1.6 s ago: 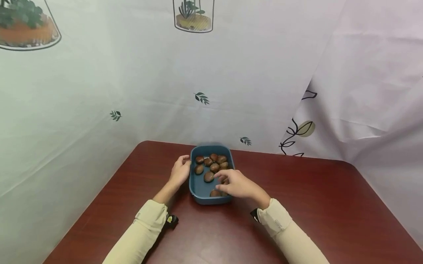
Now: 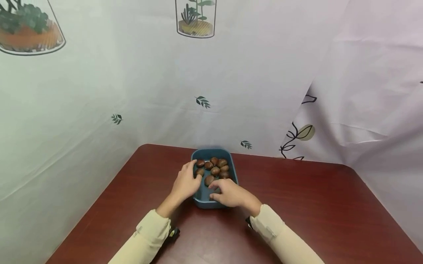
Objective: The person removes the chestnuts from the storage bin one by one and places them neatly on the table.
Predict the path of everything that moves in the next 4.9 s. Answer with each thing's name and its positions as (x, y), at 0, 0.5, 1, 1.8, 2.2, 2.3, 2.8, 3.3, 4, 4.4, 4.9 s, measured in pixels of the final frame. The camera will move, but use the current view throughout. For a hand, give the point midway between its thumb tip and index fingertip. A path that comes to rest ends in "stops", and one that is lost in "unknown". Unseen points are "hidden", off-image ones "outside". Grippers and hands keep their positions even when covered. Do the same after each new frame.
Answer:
brown chestnut: (216, 199) (216, 199) (216, 199) (216, 199) (216, 199) (216, 199) (216, 199) (216, 199) (207, 200) (205, 200) (204, 197)
left hand: (195, 168) (210, 199) (224, 223) (215, 208) (202, 188) (198, 179) (193, 159) (193, 165) stops
right hand: (206, 196) (224, 209) (238, 226) (238, 215) (239, 201) (237, 197) (217, 182) (205, 187) (204, 204) (202, 203) (202, 196)

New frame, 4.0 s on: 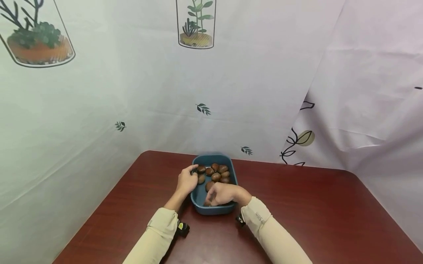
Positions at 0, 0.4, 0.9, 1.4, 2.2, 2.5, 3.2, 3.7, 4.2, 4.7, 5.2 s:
brown chestnut: (208, 204) (205, 204) (204, 201) (240, 185) (251, 193) stops
brown chestnut: (225, 202) (225, 202) (225, 202) (225, 202) (225, 202) (225, 202) (225, 202) (225, 202) (217, 200) (208, 199) (202, 197)
right hand: (205, 208) (202, 207) (203, 200) (238, 186) (249, 193) (249, 193) (240, 179) (210, 192) (209, 201) (201, 202) (195, 201)

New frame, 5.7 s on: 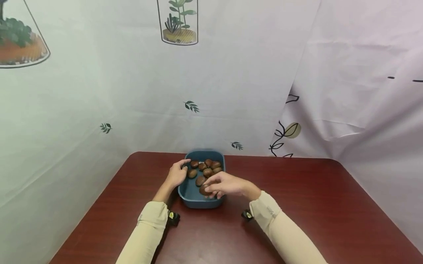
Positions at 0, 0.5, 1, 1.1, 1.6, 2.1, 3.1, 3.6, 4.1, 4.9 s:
brown chestnut: (206, 190) (244, 181) (258, 187) (257, 188) (261, 186) stops
brown chestnut: (217, 191) (217, 191) (217, 191) (217, 191) (217, 191) (217, 191) (209, 195) hidden hidden (259, 184)
right hand: (200, 191) (241, 182) (255, 188) (254, 189) (258, 185) (224, 183) (199, 195) (185, 201) (188, 196) (253, 187)

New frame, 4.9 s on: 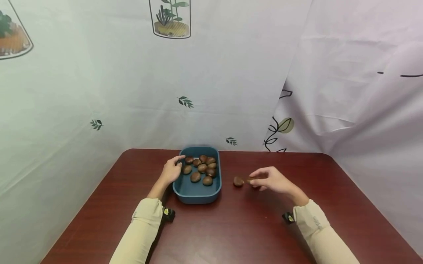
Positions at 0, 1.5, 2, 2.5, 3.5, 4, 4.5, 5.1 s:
brown chestnut: (253, 180) (270, 186) stops
brown chestnut: (208, 180) (208, 180) (208, 180) (198, 183) (184, 188) (182, 187) (220, 176) (279, 181)
right hand: (247, 182) (265, 176) (208, 172) (193, 179) (179, 189) (176, 188) (217, 175) (275, 179)

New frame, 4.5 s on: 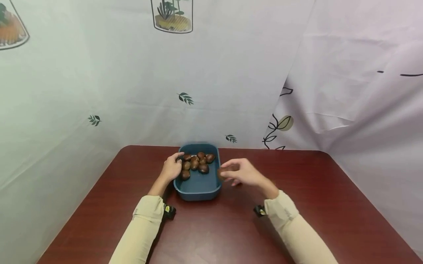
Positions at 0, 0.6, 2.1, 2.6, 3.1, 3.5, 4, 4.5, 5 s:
brown chestnut: (222, 173) (279, 179) (282, 183) stops
brown chestnut: (185, 175) (185, 175) (185, 175) (185, 175) (185, 175) (186, 175) (185, 179) (193, 174) (222, 174)
right hand: (218, 173) (275, 177) (278, 176) (246, 168) (200, 169) (185, 173) (175, 182) (184, 178) (216, 177)

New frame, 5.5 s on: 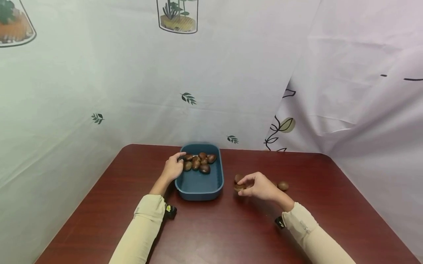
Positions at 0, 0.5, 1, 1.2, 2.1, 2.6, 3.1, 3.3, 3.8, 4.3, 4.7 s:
brown chestnut: (205, 169) (205, 169) (205, 169) (205, 169) (202, 167) (201, 169) (194, 176) (193, 177) (199, 174) (245, 185) (255, 192)
right hand: (236, 192) (236, 195) (236, 185) (225, 176) (197, 166) (195, 170) (188, 179) (188, 180) (194, 177) (241, 189) (251, 195)

